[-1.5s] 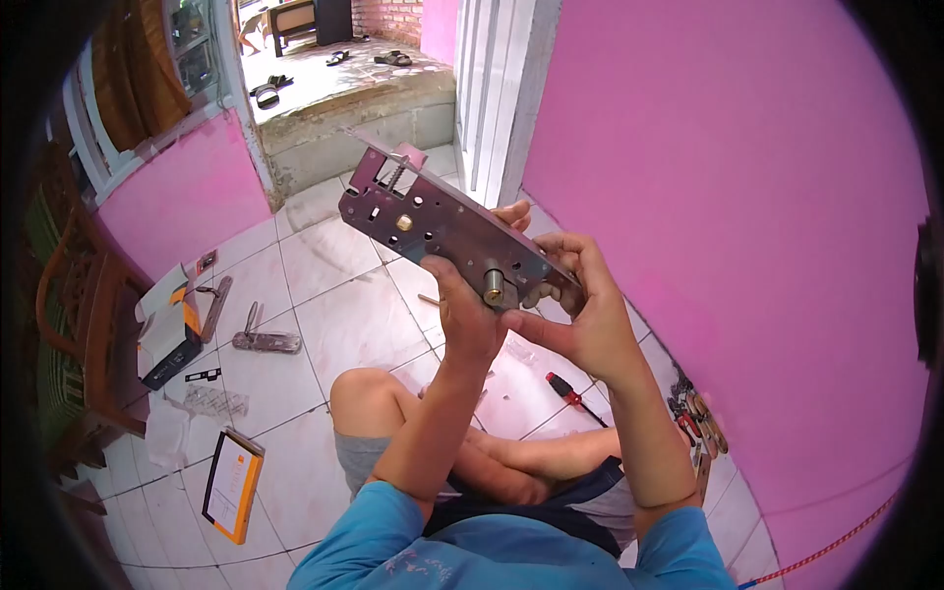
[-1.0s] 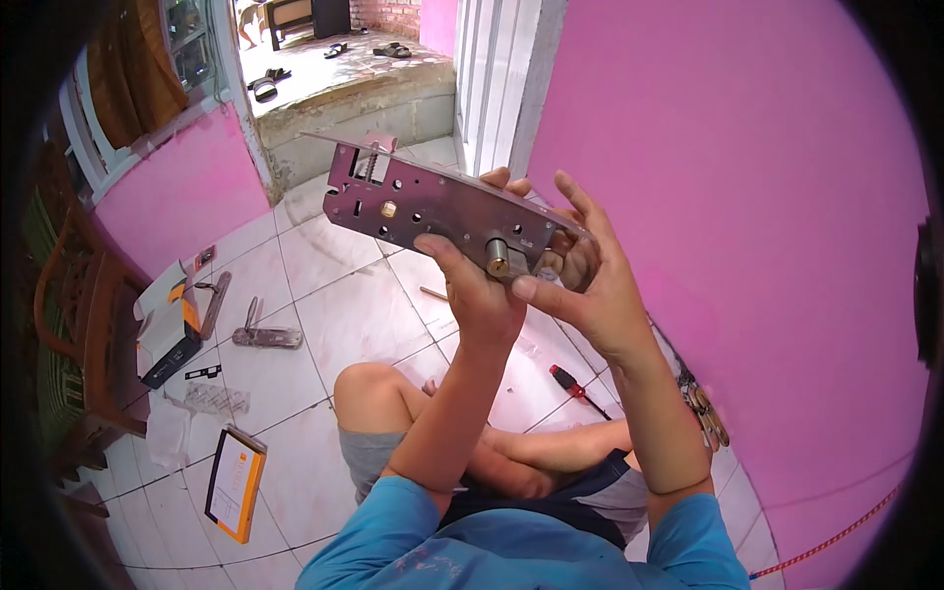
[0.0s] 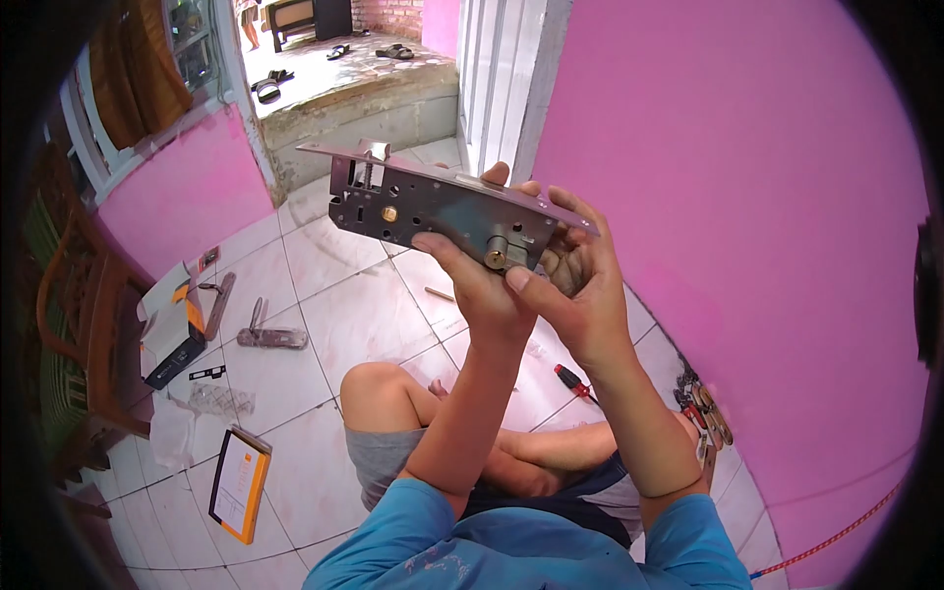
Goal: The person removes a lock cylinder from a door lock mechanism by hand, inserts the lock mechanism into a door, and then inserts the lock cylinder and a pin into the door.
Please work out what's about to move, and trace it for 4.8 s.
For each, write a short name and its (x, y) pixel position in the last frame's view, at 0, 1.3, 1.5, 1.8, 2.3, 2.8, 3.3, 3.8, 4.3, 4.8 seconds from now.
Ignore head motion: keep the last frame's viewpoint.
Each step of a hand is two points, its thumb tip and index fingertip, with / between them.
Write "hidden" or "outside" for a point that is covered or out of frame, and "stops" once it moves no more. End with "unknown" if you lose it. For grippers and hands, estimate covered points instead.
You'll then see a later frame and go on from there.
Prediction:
metal mortise lock body: (445, 208) (454, 226) (463, 235) (467, 250) (473, 277) (480, 286) (460, 290) (457, 305) (464, 311) (459, 317)
silver and brass lock cylinder: (501, 252) (506, 272) (505, 283) (504, 299) (521, 306) (519, 320) (486, 329) (462, 348) (463, 353) (456, 358)
left hand: (414, 241)/(452, 172) (415, 249)/(453, 199) (416, 246)/(491, 222) (426, 237)/(504, 262) (487, 277)/(497, 294) (464, 273)/(511, 304) (433, 279)/(484, 317) (425, 288)/(463, 332) (441, 296)/(466, 340) (435, 300)/(460, 341)
right hand: (514, 275)/(557, 187) (515, 302)/(556, 215) (512, 310)/(562, 224) (502, 328)/(559, 242) (495, 353)/(559, 281) (503, 357)/(561, 293) (480, 362)/(519, 309) (471, 374)/(487, 351) (473, 375)/(484, 359) (462, 384)/(480, 363)

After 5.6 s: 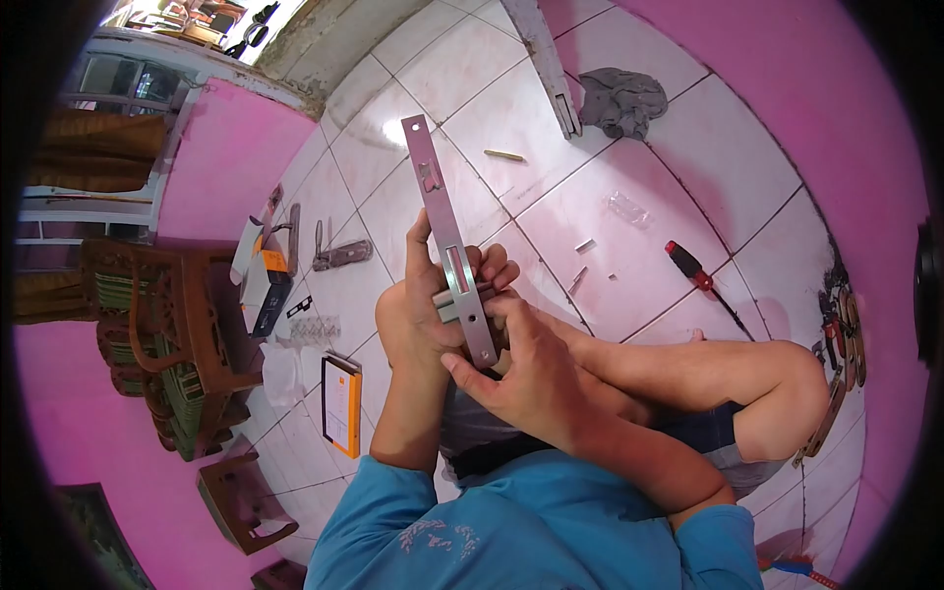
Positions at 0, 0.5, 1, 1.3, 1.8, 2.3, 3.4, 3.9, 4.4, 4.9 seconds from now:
metal mortise lock body: (447, 239) (453, 238) (458, 238) (457, 240) (453, 243) (450, 239) (441, 242) (461, 238) (469, 240) (469, 237)
silver and brass lock cylinder: (451, 304) (456, 305) (459, 309) (458, 312) (459, 313) (461, 311) (453, 316) (467, 304) (474, 295) (475, 291)
left hand: (414, 217)/(464, 276) (419, 216)/(467, 281) (432, 223)/(475, 272) (420, 222)/(490, 268) (410, 218)/(478, 257) (411, 218)/(477, 252) (397, 221)/(472, 265) (427, 216)/(472, 228) (436, 220)/(488, 226) (437, 221)/(484, 222)
right hand: (457, 361)/(488, 313) (459, 353)/(494, 310) (470, 338)/(494, 310) (471, 337)/(497, 313) (467, 344)/(499, 313) (470, 345)/(505, 304) (491, 336)/(510, 293) (514, 306)/(517, 275) (516, 300)/(517, 272) (535, 281)/(519, 272)

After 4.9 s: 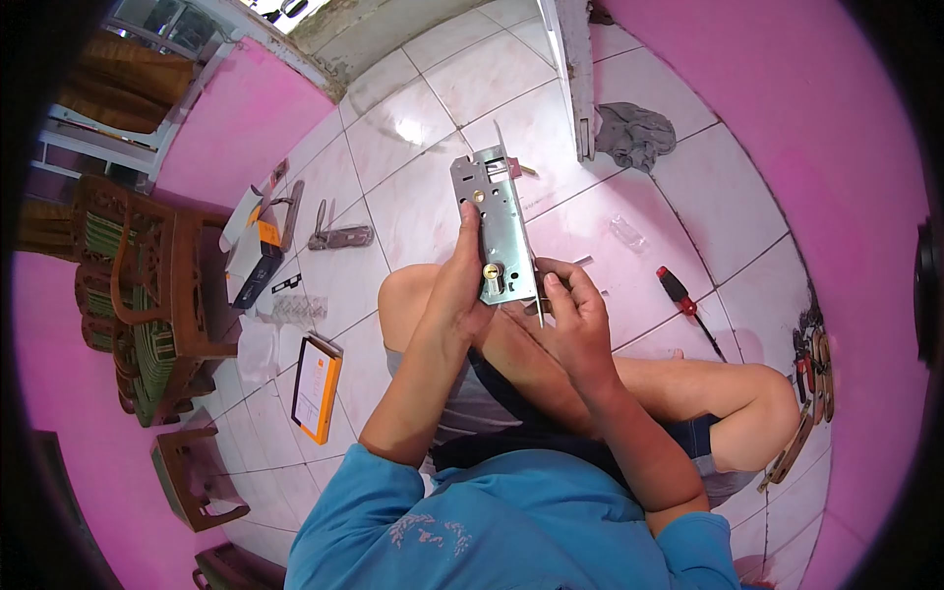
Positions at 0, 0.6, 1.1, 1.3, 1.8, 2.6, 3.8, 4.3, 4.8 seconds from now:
metal mortise lock body: (496, 227) (500, 231) (502, 232) (522, 226) (522, 227) (426, 179) (460, 202) (467, 211) (500, 224)
silver and brass lock cylinder: (493, 277) (497, 280) (503, 280) (526, 282) (504, 268) (385, 264) (442, 268) (437, 273) (456, 291)
left hand: (468, 207)/(510, 216) (474, 211)/(514, 217) (477, 211)/(518, 223) (502, 209)/(527, 235) (513, 199)/(526, 223) (368, 148)/(428, 178) (430, 184)/(472, 183) (437, 194)/(495, 204) (454, 199)/(517, 236)
right hand: (551, 275)/(535, 266) (551, 275)/(548, 265) (552, 274)/(555, 254) (561, 268)/(533, 256) (547, 276)/(518, 263) (451, 330)/(443, 269) (483, 306)/(494, 251) (467, 324)/(497, 268) (448, 351)/(506, 281)

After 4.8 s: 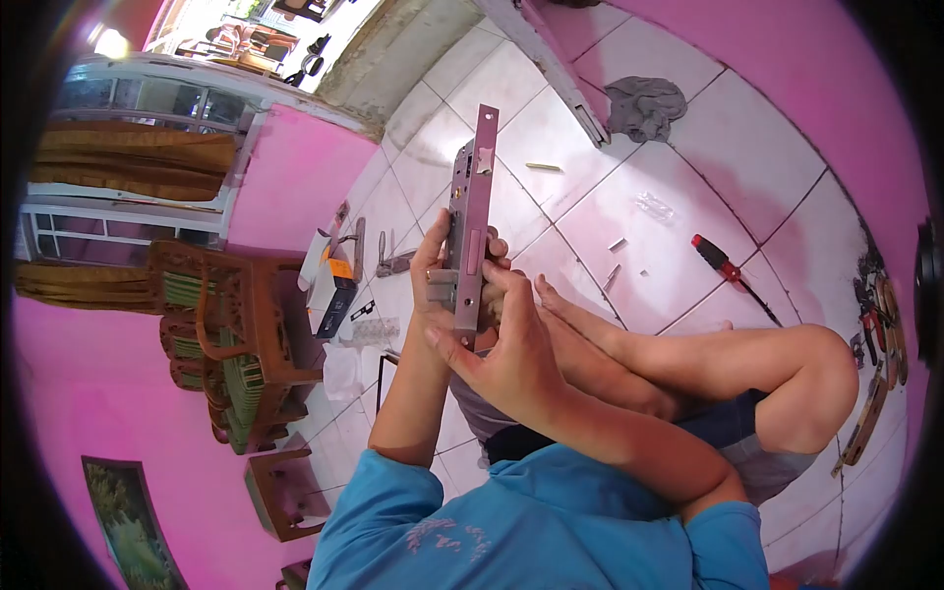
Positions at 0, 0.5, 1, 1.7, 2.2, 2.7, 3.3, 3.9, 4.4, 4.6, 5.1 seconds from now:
metal mortise lock body: (470, 224) (452, 233) (457, 233) (460, 238) (466, 243) (473, 243) (469, 243) (474, 249) (470, 258) (469, 260) (520, 262)
silver and brass lock cylinder: (443, 286) (430, 296) (436, 289) (438, 292) (443, 296) (449, 297) (444, 298) (460, 303) (458, 315) (462, 318) (516, 321)
long thin screw: (609, 280) (609, 280) (609, 280) (584, 232) (468, 299) (466, 305) (466, 303) (467, 302) (441, 320) (441, 317) (497, 315)
left hand: (437, 213)/(487, 231) (415, 224)/(452, 220) (428, 227)/(462, 225) (432, 233)/(462, 233) (438, 237)/(470, 244) (444, 238)/(472, 241) (437, 237)/(467, 237) (451, 241)/(483, 242) (448, 249)/(471, 252) (447, 256)/(471, 256) (504, 259)/(523, 266)
right hand: (440, 336)/(484, 271) (477, 317)/(489, 278) (634, 265)/(630, 259) (593, 241)/(591, 218) (483, 310)/(484, 294) (481, 314)/(482, 301) (480, 319)/(480, 300) (488, 315)/(486, 296) (472, 329)/(470, 314) (472, 323)/(472, 310) (530, 321)/(529, 301)

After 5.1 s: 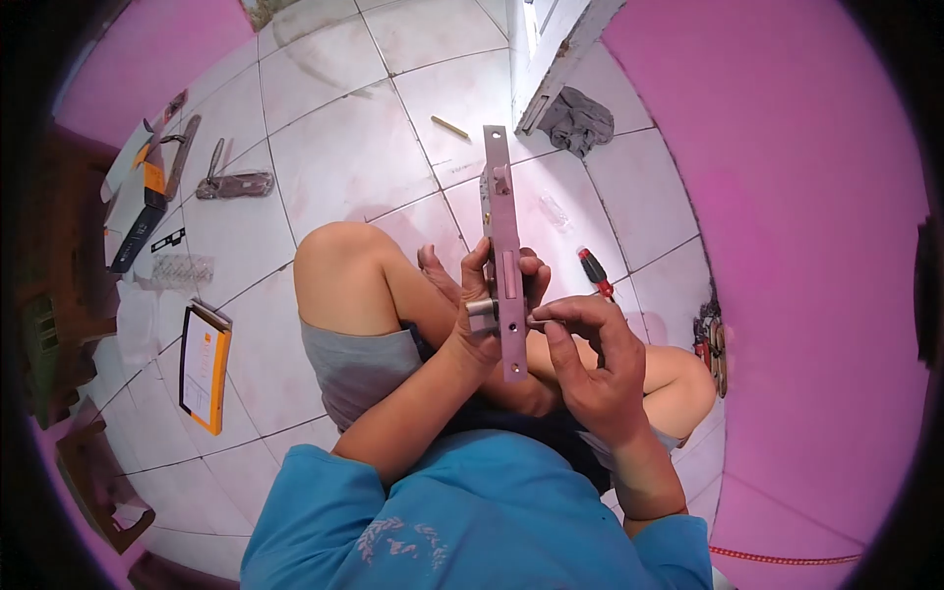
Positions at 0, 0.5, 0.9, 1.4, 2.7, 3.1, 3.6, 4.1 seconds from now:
metal mortise lock body: (503, 248) (502, 247) (513, 260) (519, 266) (523, 268) (516, 261) (488, 241) (500, 224)
silver and brass lock cylinder: (481, 316) (478, 312) (487, 319) (489, 324) (492, 325) (489, 321) (474, 307) (495, 291)
long thin screw: (537, 323) (523, 319) (532, 319) (520, 323) (521, 329) (570, 338) (533, 282) hidden
left hand: (474, 235)/(510, 254) (472, 232)/(510, 247) (488, 245)/(521, 261) (489, 248)/(527, 267) (495, 250)/(534, 265) (489, 246)/(524, 260) (466, 233)/(494, 239) (465, 213)/(507, 227)
right hand: (550, 330)/(556, 308) (532, 337)/(539, 310) (545, 328)/(549, 306) (531, 332)/(531, 308) (530, 344)/(529, 323) (578, 323)/(573, 311) (527, 283)/(538, 274) (520, 312)/(550, 287)

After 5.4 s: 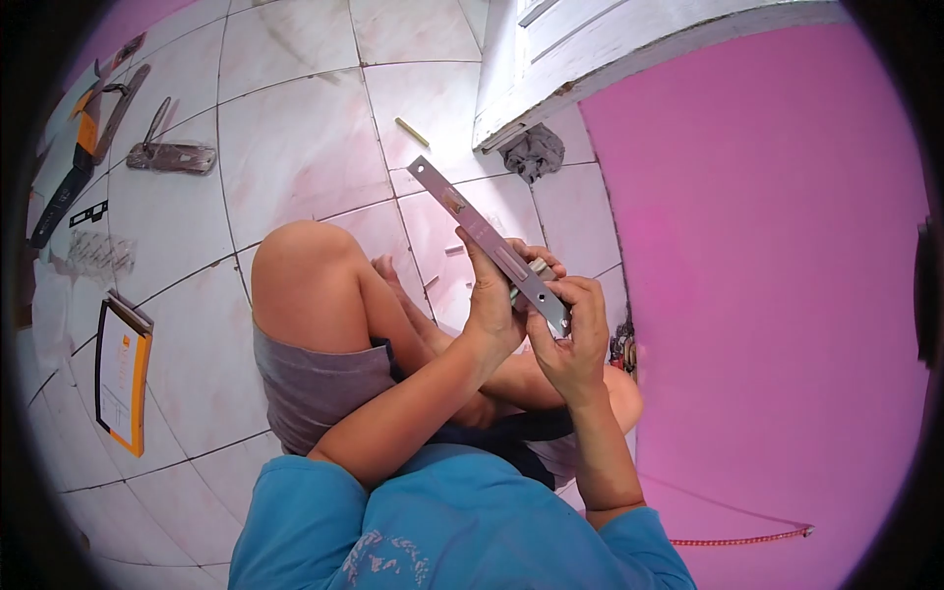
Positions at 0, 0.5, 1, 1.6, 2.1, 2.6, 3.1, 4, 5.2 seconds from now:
metal mortise lock body: (490, 243) (505, 230) (574, 202) (567, 218) (527, 202) (514, 211) (545, 194) (564, 201) (550, 229)
silver and brass lock cylinder: (534, 276) (539, 274) (608, 255) (613, 261) (591, 237) (577, 242) (613, 221) (631, 213) (587, 258)
left hand: (459, 231)/(526, 251) (473, 219)/(526, 242) (538, 175)/(591, 216) (531, 196)/(595, 233) (491, 186)/(576, 204) (483, 195)/(570, 206) (519, 202)/(590, 207) (615, 246)/(615, 233) (578, 279)/(564, 268)
right hand: (535, 310)/(553, 284) (534, 309)/(557, 288) (588, 294)/(619, 279) (601, 300)/(628, 279) (581, 275)/(610, 256) (570, 280)/(601, 259) (606, 261)/(635, 240) (633, 253)/(658, 232) (584, 284)/(604, 271)

